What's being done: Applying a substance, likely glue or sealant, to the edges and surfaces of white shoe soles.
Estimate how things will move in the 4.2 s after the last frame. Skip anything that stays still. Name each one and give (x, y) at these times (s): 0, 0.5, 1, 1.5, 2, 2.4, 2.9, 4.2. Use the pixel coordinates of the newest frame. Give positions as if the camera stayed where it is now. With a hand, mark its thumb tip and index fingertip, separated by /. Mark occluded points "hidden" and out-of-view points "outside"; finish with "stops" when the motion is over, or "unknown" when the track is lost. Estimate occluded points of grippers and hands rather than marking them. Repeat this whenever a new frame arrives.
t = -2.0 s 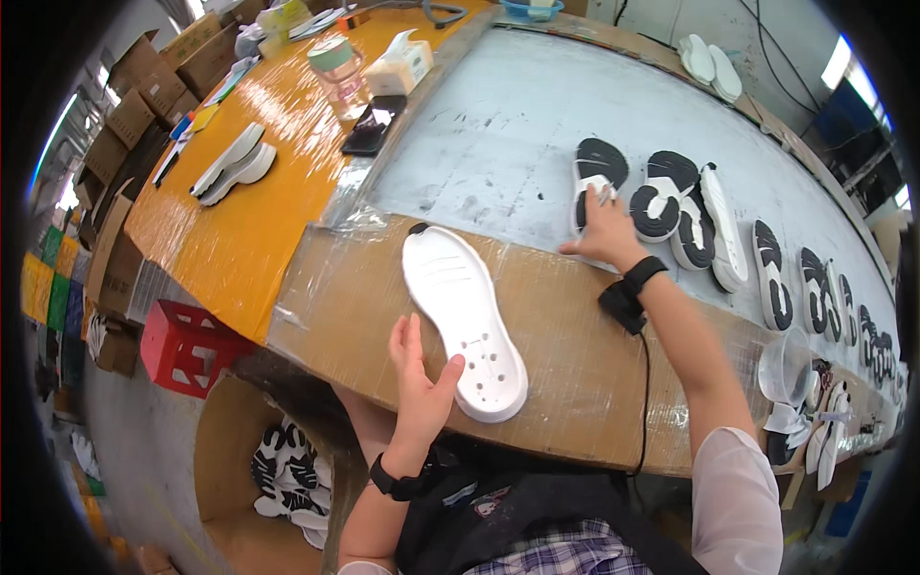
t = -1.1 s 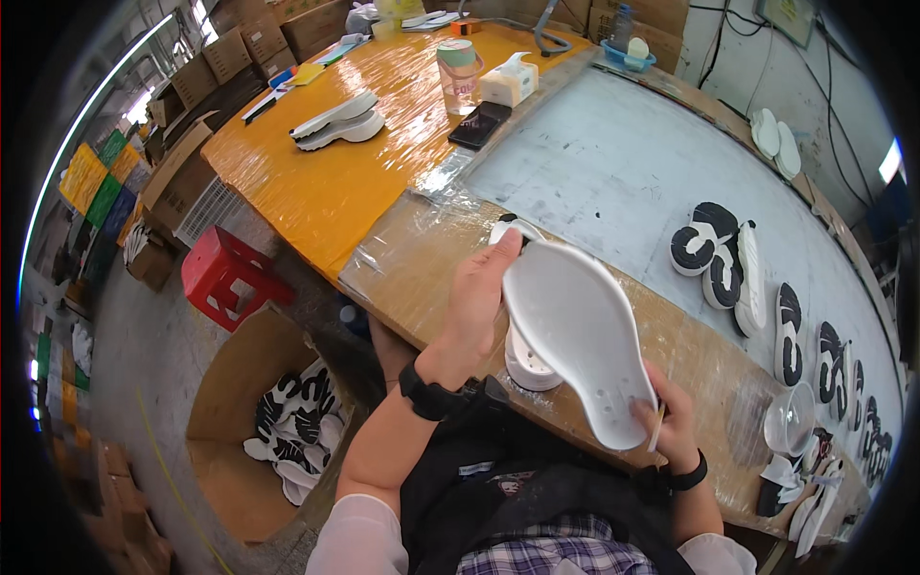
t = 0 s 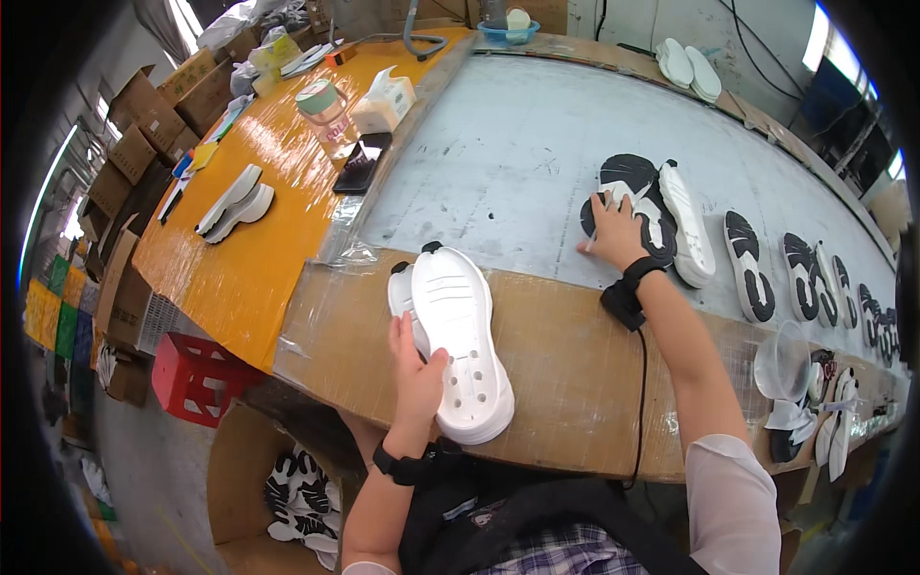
white shoe sole with black tread: (457, 338) (490, 386) stops
white shoe sole with black tread: (618, 191) (538, 305) (508, 349) (434, 354) (462, 344) (480, 412) stops
white shoe sole with black tread: (654, 223) (654, 223) (654, 223) (654, 223) (631, 200) (538, 330) (513, 348) (459, 334)
white shoe sole with black tread: (687, 224) (687, 224) (687, 224) (687, 224) (687, 224) (687, 224) (687, 224) (640, 215)
thin glue brush: hidden hidden hidden (575, 439) (638, 224) hidden hidden hidden
left hand: (442, 349)/(413, 313) (389, 287)/(418, 259) (411, 326)/(419, 284) (412, 348)/(435, 326) (442, 331)/(421, 292) (355, 286)/(375, 252) (417, 348)/(403, 276) (401, 317)/(374, 281)
right hand: (586, 240)/(601, 196) (708, 305)/(649, 274) (604, 391)/(574, 360) (527, 470)/(517, 381) (619, 246)/(635, 200) (705, 356)/(660, 306) (633, 389)/(588, 350) (650, 244)/(641, 234)

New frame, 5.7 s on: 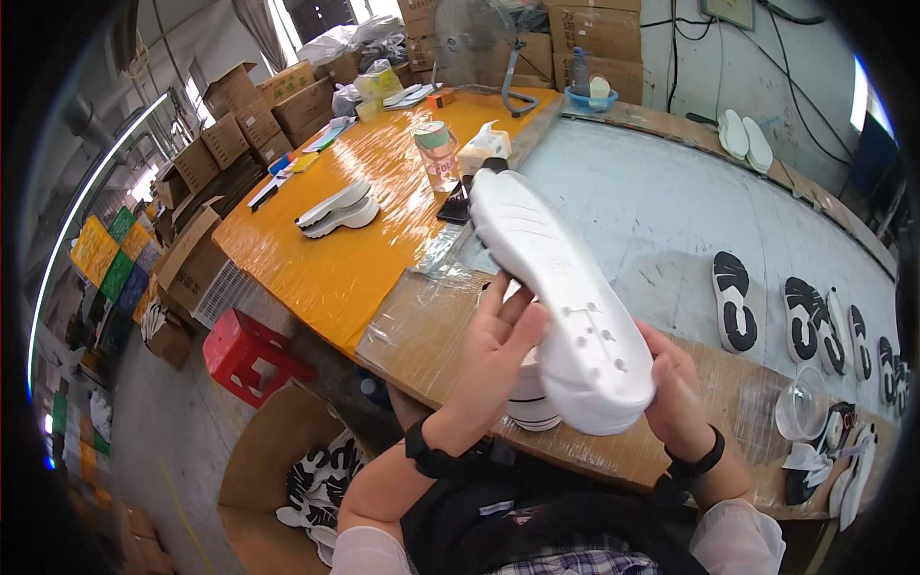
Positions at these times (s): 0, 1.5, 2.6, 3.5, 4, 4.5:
white shoe sole with black tread: (535, 417) (559, 387) (663, 283) (601, 386) (654, 307) (491, 332)
white shoe sole with black tread: (532, 404) (537, 385) (645, 293) (571, 398) (602, 322) (470, 341)
white shoe sole with black tread: (529, 391) (495, 378) (619, 306) (552, 402) (560, 341) (418, 388)
white shoe sole with black tread: (526, 367) (464, 382) (592, 317) (526, 411) (509, 359) (392, 412)
white shoe sole with black tread: (561, 299) (430, 373) (542, 326) (508, 418) (472, 377) (347, 449)
thin glue brush: hidden hidden hidden (641, 401) (660, 399) (560, 442)
left hand: (542, 308)/(524, 264) (410, 399)/(447, 372) (524, 395)/(536, 334) (496, 425)/(509, 406) (520, 445)/(500, 392) (433, 441)/(449, 397)
right hand: (641, 363)/(618, 323) (540, 370)/(534, 355) (680, 307)/(646, 292) (614, 397)/(612, 366) (620, 410)/(636, 343) (527, 439)/(520, 346)

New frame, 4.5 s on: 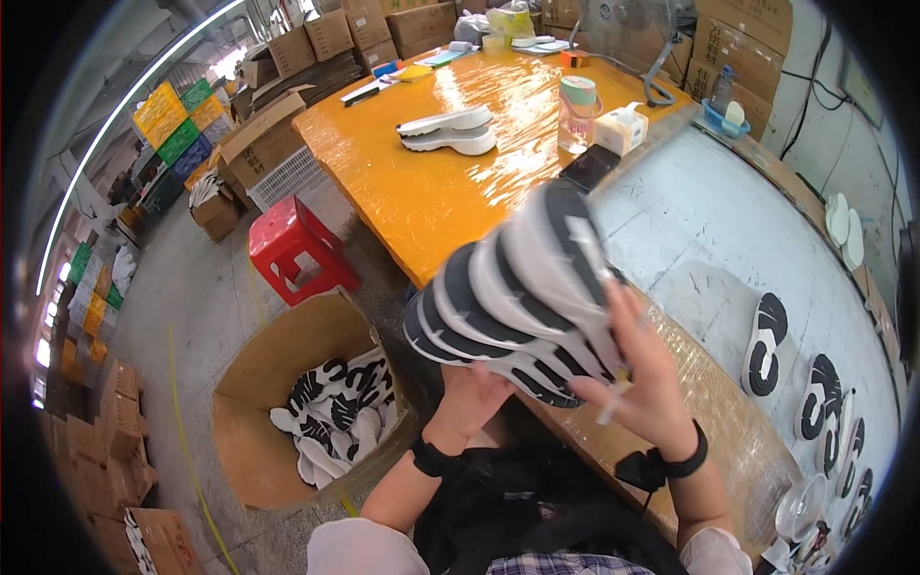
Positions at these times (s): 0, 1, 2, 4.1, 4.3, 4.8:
white shoe sole with black tread: (765, 344) (765, 344) (672, 389) (645, 432) stops
white shoe sole with black tread: (816, 397) (816, 397) (816, 397) (688, 411) (668, 411) (681, 390)
thin glue brush: (614, 395) (722, 362) hidden hidden (728, 514) (735, 492)
left hand: (490, 360)/(513, 326) (490, 172)/(495, 169) (654, 284)/(657, 270) (658, 268)/(676, 287) (640, 264)/(650, 272) (675, 381)/(672, 351)
right hand: (584, 385)/(613, 296) (709, 359)/(719, 335) (716, 452)/(711, 406) (736, 494)/(722, 434) (701, 497)/(724, 441) (699, 493)/(721, 430)

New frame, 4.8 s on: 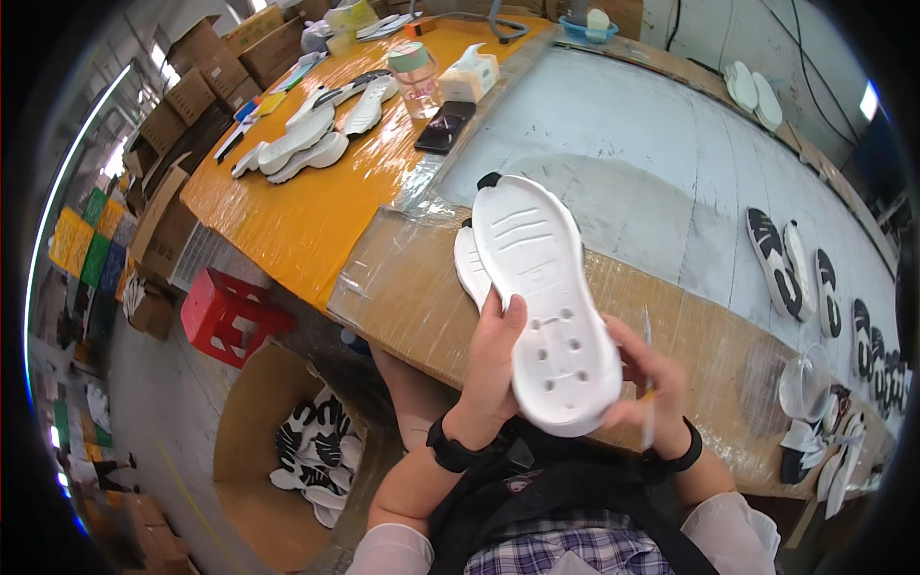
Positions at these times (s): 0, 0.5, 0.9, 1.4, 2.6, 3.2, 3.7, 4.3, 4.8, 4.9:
white shoe sole with black tread: (471, 270) (471, 270) (471, 270) (471, 270) hidden (530, 334) (514, 371) (284, 86) hidden hidden
white shoe sole with black tread: (543, 302) (495, 295) (503, 301) (506, 367) (567, 390) (496, 326) (494, 363) (247, 91) hidden hidden
white shoe sole with black tread: (773, 262) (773, 262) (758, 241) (567, 353) (524, 292) (456, 319) (453, 361) (231, 88) hidden hidden
thin glue brush: (648, 385) (664, 391) (675, 395) (688, 400) (631, 325) (590, 314) hidden hidden (505, 268) (519, 275)
left hand: (521, 297)/(525, 269) (482, 315)/(463, 277) (482, 308)/(466, 268) (467, 231)/(486, 211) (499, 334)/(507, 306) (440, 326)/(472, 317) (438, 381)/(466, 354) (385, 389)/(401, 366) (477, 419)/(487, 410) (482, 420)/(491, 410)
right hand: (601, 396)/(607, 326) (725, 255)/(745, 244) (763, 263)/(769, 254) (653, 404)/(652, 359) (577, 301)/(565, 271) (560, 295)/(543, 283) (503, 381)/(486, 376) (310, 38)/(310, 59) (482, 268)/(477, 243) (499, 273)/(492, 245)

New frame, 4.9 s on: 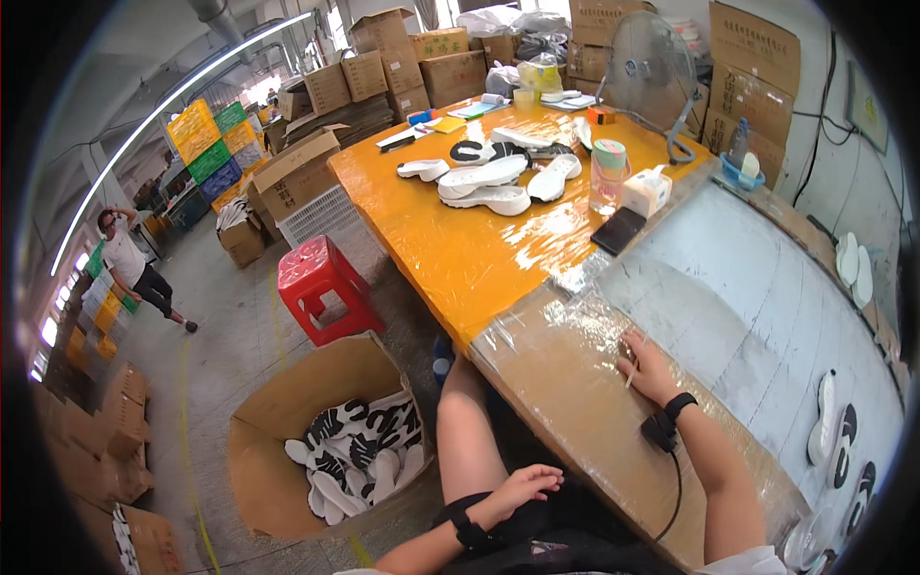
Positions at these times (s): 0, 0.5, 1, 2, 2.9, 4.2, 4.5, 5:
left hand: (553, 478)/(560, 474) (517, 469)/(520, 463) (438, 409)/(438, 401) (569, 368)/(571, 359) (560, 371)/(562, 363) (497, 419)/(501, 414) (479, 427)/(480, 420) (493, 408)/(506, 390)
right hand: (617, 367)/(619, 342) (622, 356)/(626, 338) (632, 350)/(635, 336) (630, 372)/(634, 360) (628, 373)/(630, 361) (627, 359)/(631, 348) (624, 357)/(628, 346) (633, 354)/(637, 341)

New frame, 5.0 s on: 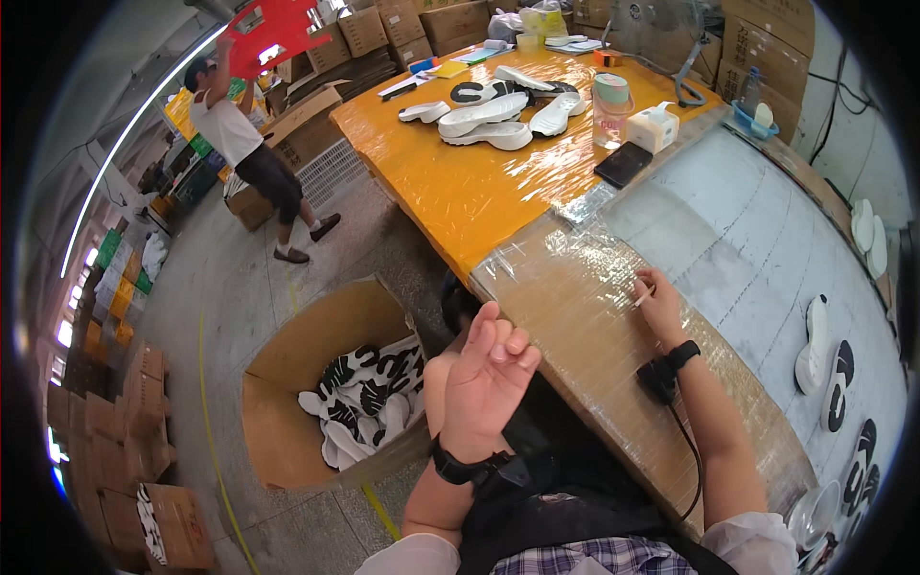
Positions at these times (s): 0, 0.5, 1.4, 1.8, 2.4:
thin glue brush: (643, 295) (671, 451) (639, 413) (688, 410) (725, 416)
left hand: (479, 325)/(490, 305) (555, 401)/(580, 365) (567, 379)/(574, 340) (583, 367)/(589, 351) (521, 434)/(529, 432)
right hand: (635, 286)/(639, 273) (605, 438)/(610, 421) (596, 412)/(600, 403) (681, 389)/(689, 371) (730, 402)/(740, 390)

